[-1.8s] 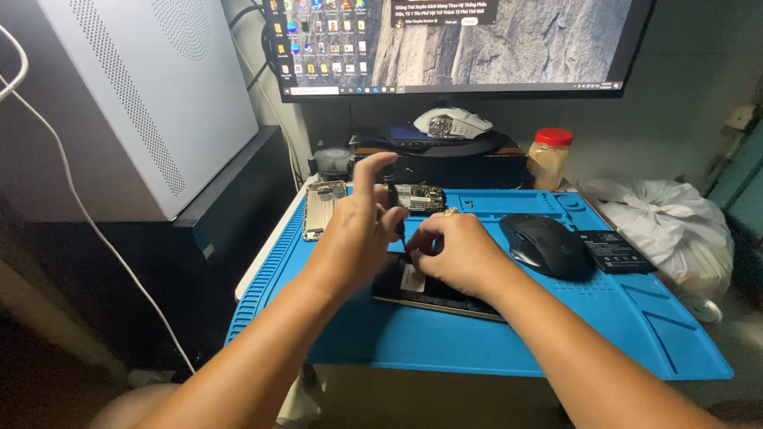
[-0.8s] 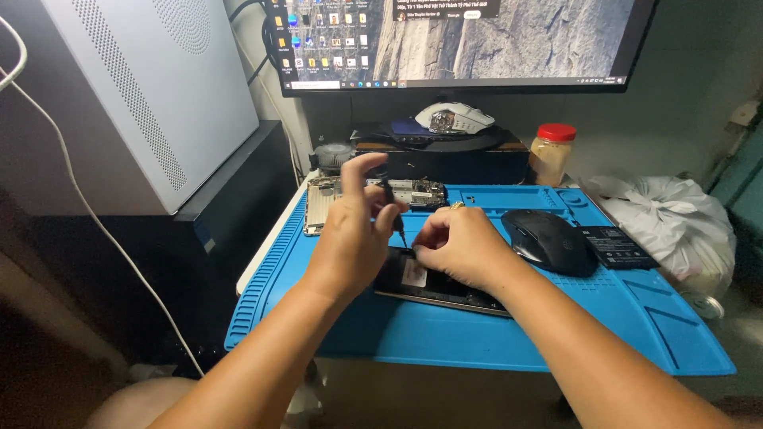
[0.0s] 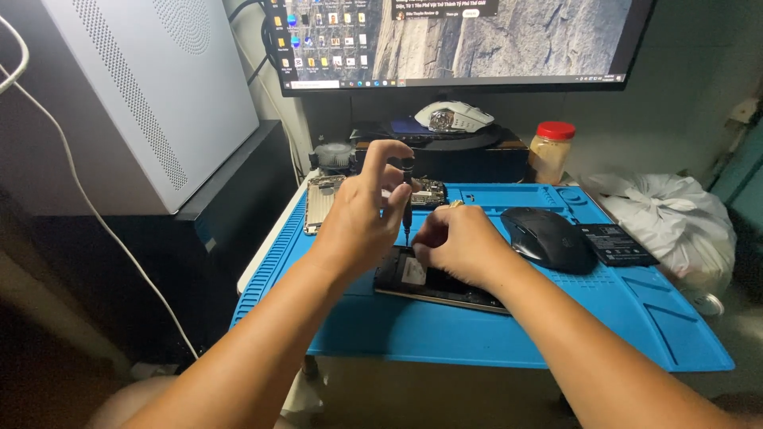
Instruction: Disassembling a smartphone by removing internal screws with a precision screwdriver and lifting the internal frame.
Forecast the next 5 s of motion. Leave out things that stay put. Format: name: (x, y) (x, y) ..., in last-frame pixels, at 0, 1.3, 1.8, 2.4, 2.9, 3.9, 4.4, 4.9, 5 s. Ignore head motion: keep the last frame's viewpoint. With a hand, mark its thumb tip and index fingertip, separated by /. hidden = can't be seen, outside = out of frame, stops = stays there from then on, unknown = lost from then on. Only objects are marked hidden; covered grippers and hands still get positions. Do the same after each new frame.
black precision screwdriver: (408, 199) (406, 200) (404, 200) (404, 200) (382, 198) (332, 189) (360, 211) (389, 208) (394, 209)
left hand: (405, 187)/(406, 155) (407, 189)/(402, 157) (407, 191)/(400, 160) (405, 204)/(400, 161) (395, 208)/(368, 147) (351, 189)/(335, 180) (382, 222)/(344, 167) (393, 222)/(387, 161) (395, 220)/(396, 166)

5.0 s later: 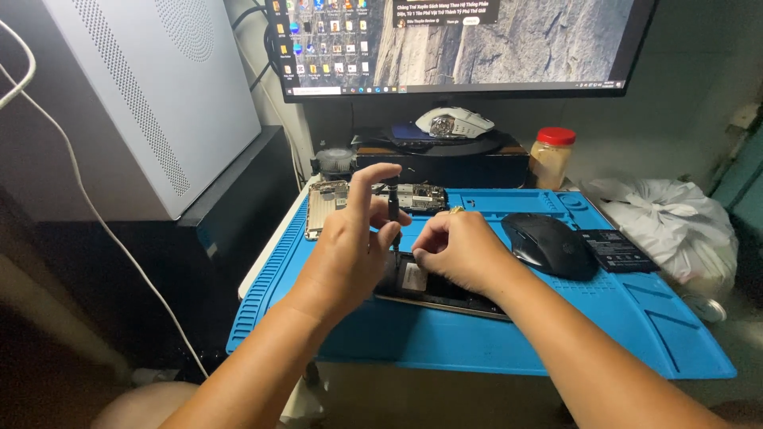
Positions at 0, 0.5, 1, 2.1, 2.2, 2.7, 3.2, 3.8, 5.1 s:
black precision screwdriver: (393, 214) (397, 216) (396, 218) (394, 216) (390, 216) (385, 216) (365, 206) (371, 216) (300, 207)
left hand: (395, 226)/(396, 173) (403, 210)/(392, 175) (396, 207)/(394, 175) (397, 207)/(394, 172) (396, 205)/(383, 171) (388, 210)/(372, 173) (372, 204)/(346, 168) (379, 215)/(368, 200) (300, 200)/(269, 195)

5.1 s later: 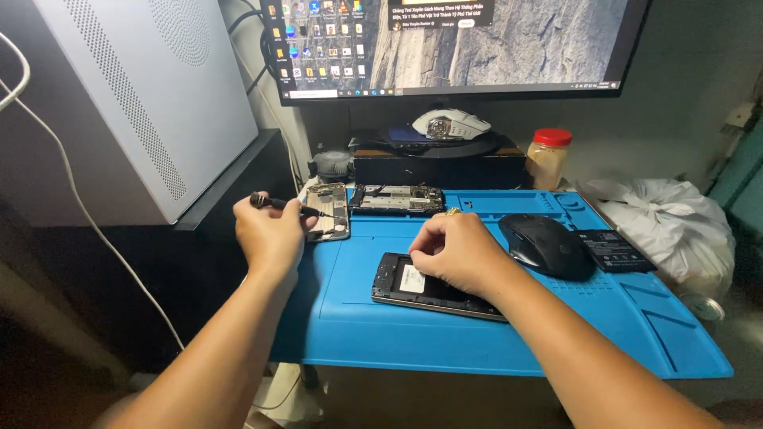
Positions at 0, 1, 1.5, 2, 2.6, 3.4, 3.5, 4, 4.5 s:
left hand: (298, 203)/(267, 198) (293, 199)/(284, 197) (287, 200)/(284, 196) (273, 201)/(274, 196) (267, 201)/(271, 195) (262, 198)/(266, 192) (262, 199)/(265, 192) (263, 197)/(264, 191) (274, 194)/(264, 188)

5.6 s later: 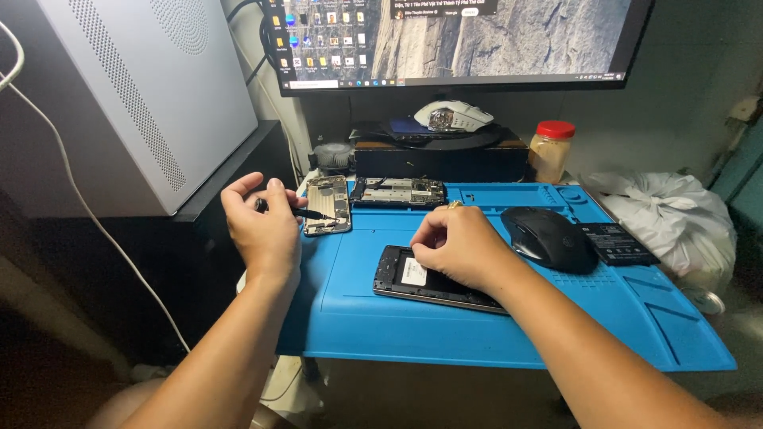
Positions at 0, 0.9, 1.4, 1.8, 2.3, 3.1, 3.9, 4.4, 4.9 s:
black precision screwdriver: (298, 212) (297, 212) (326, 218) (345, 216) (363, 215) (372, 214) (392, 210) (385, 211) (334, 190)
left hand: (276, 182)/(260, 176) (276, 185)/(262, 177) (315, 179)/(302, 157) (358, 212)/(355, 202) (375, 218)/(340, 169) (376, 216)/(352, 164) (399, 214)/(404, 159) (387, 221)/(383, 149) (346, 190)/(331, 177)

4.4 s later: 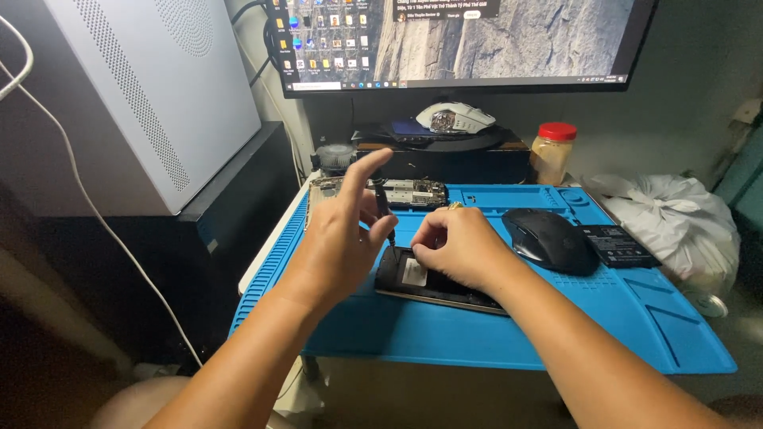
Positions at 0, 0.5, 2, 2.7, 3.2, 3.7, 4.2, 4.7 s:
black precision screwdriver: (385, 212) (335, 192) (355, 215) (360, 217) (350, 220) (378, 211) stops
left hand: (388, 222)/(383, 151) (347, 191)/(332, 179) (363, 210)/(346, 193) (370, 217)/(358, 195) (363, 222)/(346, 197) (379, 211)/(385, 157) (376, 196)/(389, 155) (377, 201)/(375, 166)

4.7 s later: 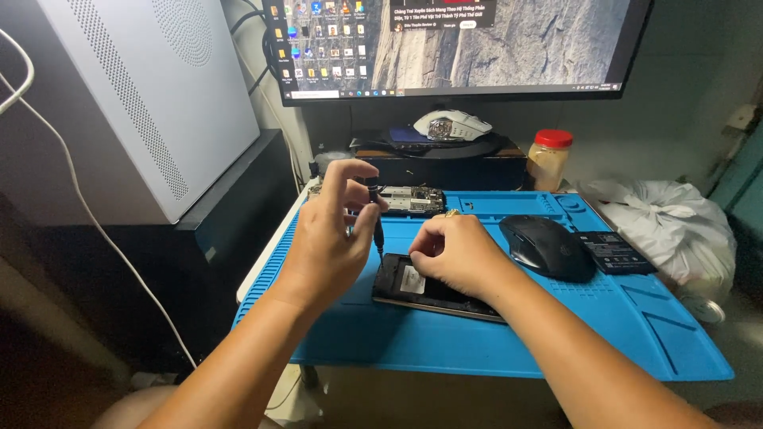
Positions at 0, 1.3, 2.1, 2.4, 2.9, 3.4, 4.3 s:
black precision screwdriver: (377, 222) (372, 220) (375, 221) (375, 221) (366, 220) (335, 202) (342, 230)
left hand: (374, 210)/(372, 175) (369, 209)/(366, 174) (369, 213)/(370, 175) (374, 214)/(369, 174) (371, 234)/(353, 172) (349, 209)/(336, 196) (355, 234)/(314, 186)

